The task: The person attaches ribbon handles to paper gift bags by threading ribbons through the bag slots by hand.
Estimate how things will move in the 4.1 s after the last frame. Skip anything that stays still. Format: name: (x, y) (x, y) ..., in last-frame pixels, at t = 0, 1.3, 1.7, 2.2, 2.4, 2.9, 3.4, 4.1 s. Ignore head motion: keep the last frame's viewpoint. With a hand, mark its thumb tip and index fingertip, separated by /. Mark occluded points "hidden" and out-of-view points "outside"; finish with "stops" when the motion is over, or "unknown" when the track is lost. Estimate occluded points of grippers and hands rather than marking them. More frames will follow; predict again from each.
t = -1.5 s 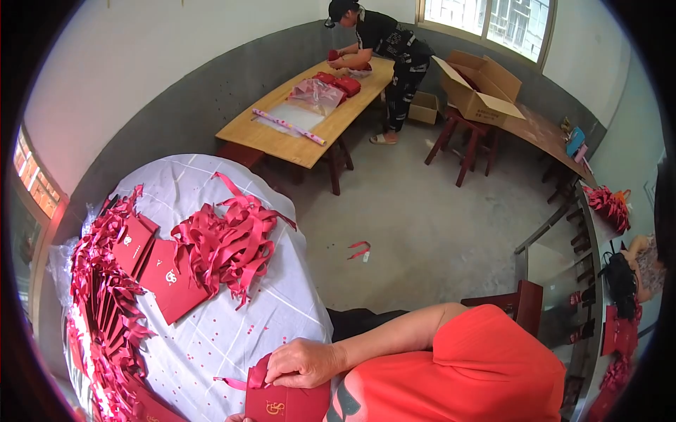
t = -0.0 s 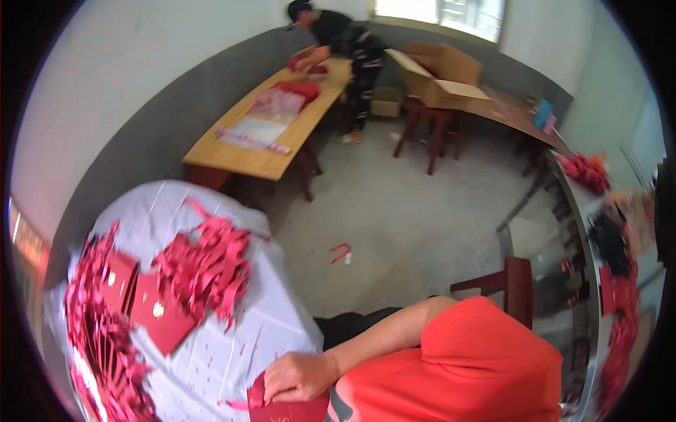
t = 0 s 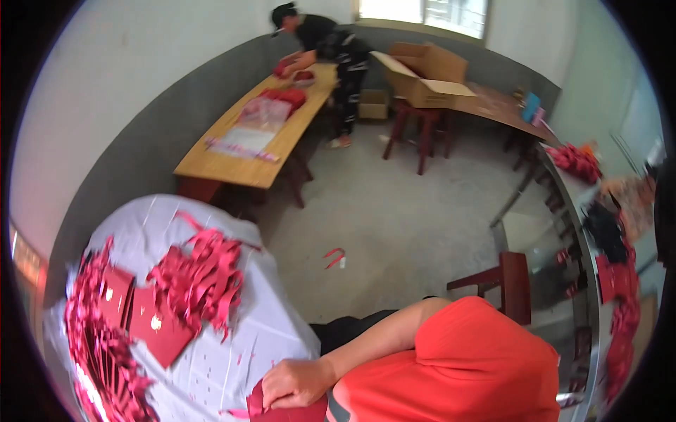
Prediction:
red paper gift bag: (287, 411) outside outside outside outside outside outside outside
pink satin ribbon: (247, 408) (249, 407) (243, 416) (241, 420) stops
right hand: (276, 407)/(272, 406) (280, 406)/(272, 404) (251, 404)/(242, 405) outside outside outside outside outside

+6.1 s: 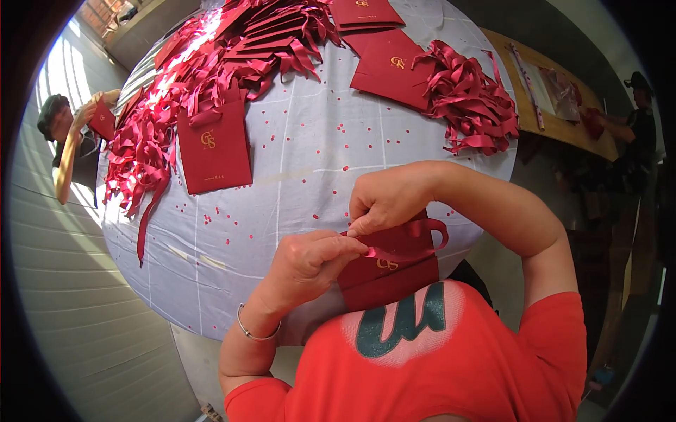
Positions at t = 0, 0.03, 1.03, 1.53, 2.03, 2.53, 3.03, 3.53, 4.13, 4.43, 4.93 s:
red paper gift bag: (387, 266) (386, 266) (378, 265) (376, 263) (330, 267) (313, 268) (325, 272) (329, 273) (327, 269) (331, 264) (333, 263)
pink satin ribbon: (414, 254) (414, 257) (387, 253) (370, 235) (349, 235) (340, 241) (346, 240) (348, 241) (351, 237) stops
left hand: (349, 255)/(362, 249) (348, 255)/(361, 249) (350, 267)/(350, 253) (346, 256)/(344, 243) (320, 226)/(326, 215) (311, 233)/(318, 207) (329, 247)/(311, 203) (333, 255)/(303, 213) (345, 260)/(309, 212) (371, 284)/(331, 233) (373, 288)/(328, 229)
right hand: (358, 238)/(373, 236) (356, 240)/(371, 238) (346, 212)/(353, 212) (389, 185)/(392, 178) (393, 235)/(397, 236) (406, 212)/(402, 205) (406, 204)/(407, 198) (402, 203)/(402, 198) (416, 187)/(408, 184) stops

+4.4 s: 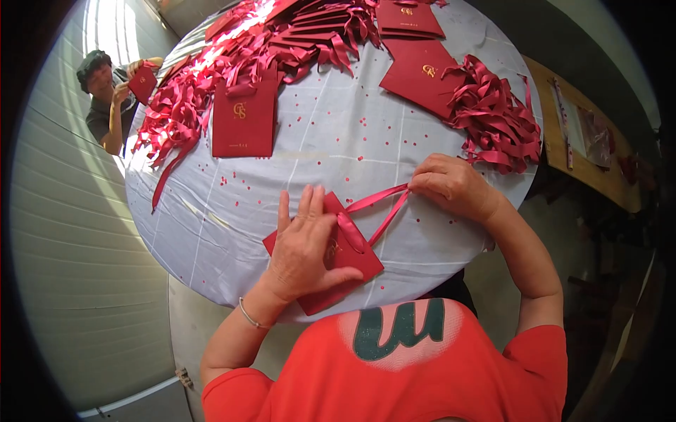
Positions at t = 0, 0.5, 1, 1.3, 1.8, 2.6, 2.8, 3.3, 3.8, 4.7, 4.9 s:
red paper gift bag: (332, 253) (334, 252) (339, 254) (339, 255) (340, 257) (339, 256) (340, 255) (323, 212) (361, 227) (374, 234) (373, 233)
pink satin ribbon: (353, 226) (353, 226) (353, 220) (352, 221) (355, 231) (357, 228) (353, 228) (351, 211) (367, 156) stops
left hand: (359, 273)/(331, 214) (361, 279)/(329, 210) (363, 275)/(324, 200) unknown
right hand: (421, 190)/(418, 187) (426, 192)/(420, 182) (354, 242)/(368, 235) (355, 239)/(366, 235) (410, 202)/(408, 193) (414, 195)/(412, 186) (420, 197)/(414, 189) (394, 219)/(400, 210) (392, 94)/(391, 68) (463, 152)/(463, 140) (476, 118)/(473, 109)

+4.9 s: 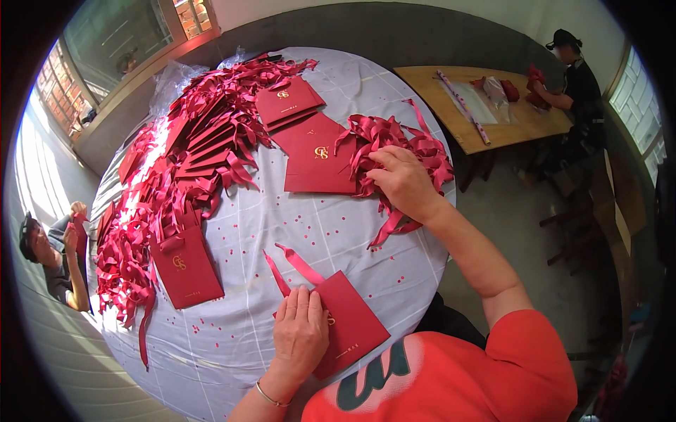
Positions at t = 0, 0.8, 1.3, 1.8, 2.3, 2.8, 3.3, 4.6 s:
red paper gift bag: (340, 324) (346, 338) (371, 326) (371, 326) (362, 317) (353, 308) (345, 299) (336, 335)
pink satin ribbon: hidden (301, 300) (349, 240) (412, 292) (412, 327) hidden hidden hidden
left hand: (322, 313)/(314, 293) (302, 311)/(300, 303) (284, 331)/(281, 328) (290, 323)/(292, 323) (326, 336)/(324, 333) (343, 345)/(341, 327) (304, 318)/(298, 301) (322, 313)/(313, 300)
right hand: (381, 178)/(375, 172) (315, 303)/(317, 296) (385, 171)/(385, 165) (452, 260)/(446, 253) (400, 340)/(399, 321) (339, 352)/(337, 345) (338, 339)/(329, 323) (355, 311)/(352, 305)

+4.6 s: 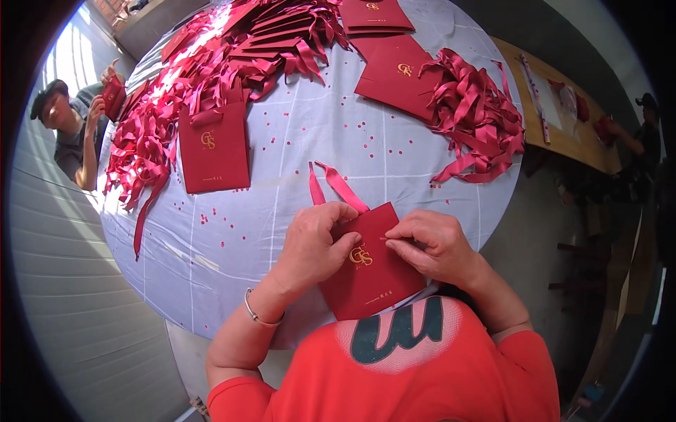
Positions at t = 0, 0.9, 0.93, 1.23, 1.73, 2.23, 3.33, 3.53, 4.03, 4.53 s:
red paper gift bag: (368, 264) (367, 262) (366, 262) (366, 263) (367, 265) (372, 268) (376, 274) stops
pink satin ribbon: hidden hidden hidden hidden (429, 276) (407, 251) (403, 251) (405, 253) (396, 250) (413, 250)
left hand: (355, 234)/(350, 217) (358, 226)/(353, 219) (358, 226)/(353, 219) (359, 228)/(356, 221) (357, 228)/(354, 220) (364, 235)/(363, 225) (372, 236)/(370, 227) unknown
right hand: (393, 243)/(394, 236) (380, 227)/(382, 222) (380, 227)/(382, 222) (374, 225)/(378, 222) (376, 235)/(387, 228) (379, 210)/(386, 207) (334, 165)/(345, 164) (333, 161)/(347, 161) (417, 277)/(432, 256) (438, 268)/(437, 256)

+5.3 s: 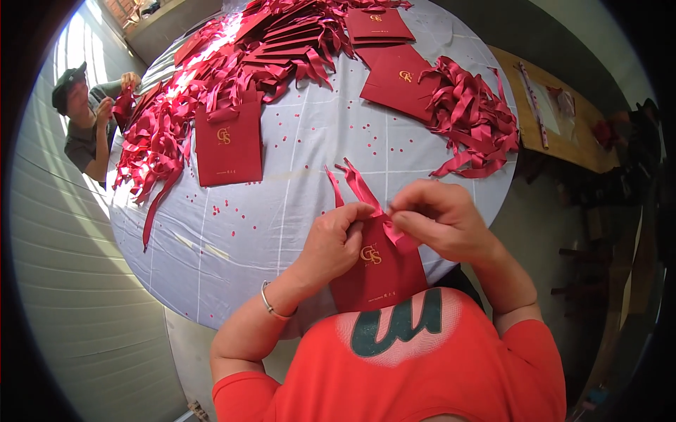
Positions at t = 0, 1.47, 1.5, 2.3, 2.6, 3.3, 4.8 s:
red paper gift bag: (377, 264) (366, 269) (365, 269) (370, 276) (370, 271) (375, 272) (384, 265)
pink satin ribbon: (399, 236) (364, 209) (364, 209) (357, 190) (354, 192) (363, 235) (376, 256)
left hand: (361, 221)/(367, 214) (337, 236)/(344, 238) (337, 236)/(344, 238) (341, 236)/(344, 240) (340, 242)/(342, 242) (339, 245)/(349, 243) (340, 258)/(344, 251)
right hand: (399, 219)/(395, 213) (361, 245)/(359, 239) (360, 246)/(358, 240) (351, 235)/(346, 230) (346, 247)/(346, 236) (372, 253)/(344, 229) (341, 223)/(336, 208)

